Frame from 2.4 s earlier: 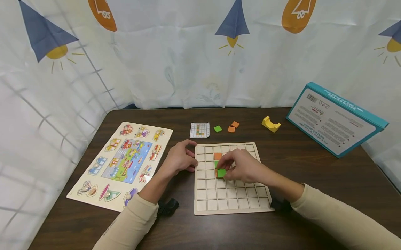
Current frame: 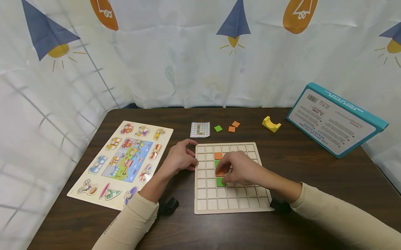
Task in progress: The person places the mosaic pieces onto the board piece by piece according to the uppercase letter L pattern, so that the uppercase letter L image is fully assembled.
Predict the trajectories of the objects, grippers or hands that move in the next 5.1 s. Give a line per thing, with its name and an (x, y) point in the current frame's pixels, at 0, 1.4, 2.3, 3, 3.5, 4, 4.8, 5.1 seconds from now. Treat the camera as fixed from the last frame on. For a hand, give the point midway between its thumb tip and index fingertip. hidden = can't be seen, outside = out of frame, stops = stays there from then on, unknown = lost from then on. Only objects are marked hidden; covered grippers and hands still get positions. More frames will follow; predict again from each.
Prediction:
orange square mosaic tile: (236, 124) (236, 124) (235, 125) (237, 125) (237, 126) (237, 129) (235, 141) (234, 146)
right hand: (215, 180) (233, 127) (230, 124) (232, 124) (233, 126) (232, 129) (229, 142) (228, 147)

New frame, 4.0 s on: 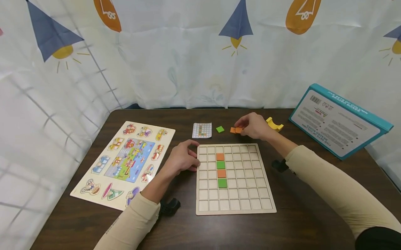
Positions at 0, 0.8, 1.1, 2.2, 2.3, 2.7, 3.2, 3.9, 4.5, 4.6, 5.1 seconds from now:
orange square mosaic tile: (239, 130) (236, 142) (235, 147) (230, 167) (229, 169) (228, 175) (226, 183) (224, 192) stops
right hand: (234, 130) (231, 143) (230, 148) (225, 169) (224, 171) (223, 178) (221, 186) (220, 196) stops

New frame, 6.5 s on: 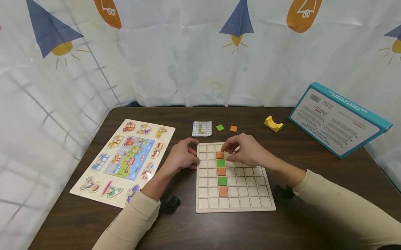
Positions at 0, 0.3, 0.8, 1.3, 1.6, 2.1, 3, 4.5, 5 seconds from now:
green square mosaic tile: (220, 128) (220, 128) (220, 128) (220, 127) (220, 127) (220, 127) (221, 127) (227, 142) (229, 150)
right hand: (220, 156) (219, 145) (217, 131) (215, 127) (215, 127) (214, 128) (215, 128) (222, 144) (224, 153)

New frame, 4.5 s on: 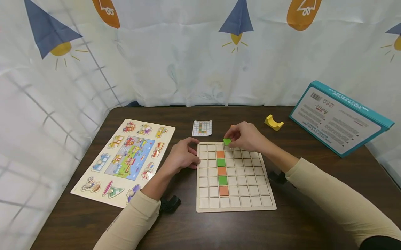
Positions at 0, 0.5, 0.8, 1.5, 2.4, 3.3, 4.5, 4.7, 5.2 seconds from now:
green square mosaic tile: (227, 142) (229, 150) (230, 156) (232, 170) (233, 186) (233, 189) stops
right hand: (222, 144) (224, 152) (226, 159) (227, 173) (229, 190) (228, 194) (229, 182) (230, 169) (234, 142)

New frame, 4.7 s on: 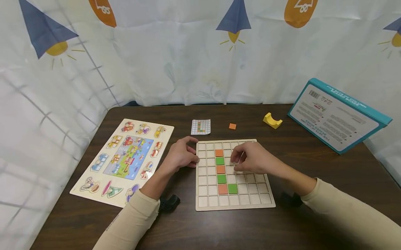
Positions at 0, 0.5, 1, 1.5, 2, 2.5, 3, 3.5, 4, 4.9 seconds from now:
orange square mosaic tile: (232, 126) (232, 126) (232, 126) (231, 126) (231, 126) (232, 126) (233, 127) (236, 129) (237, 135) (239, 147)
right hand: (229, 168) (232, 141) (230, 128) (227, 126) (225, 127) (226, 127) (228, 127) (230, 130) (231, 136) (233, 149)

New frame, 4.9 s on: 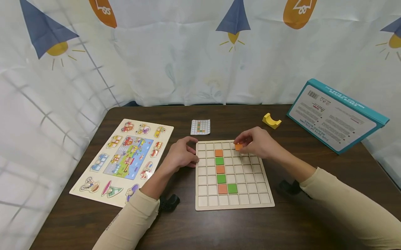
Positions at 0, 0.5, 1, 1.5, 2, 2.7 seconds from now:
orange square mosaic tile: (239, 147) (240, 157) (241, 169) (242, 178) (242, 185) (242, 188)
right hand: (233, 149) (233, 159) (235, 171) (236, 182) (238, 188) (239, 191)

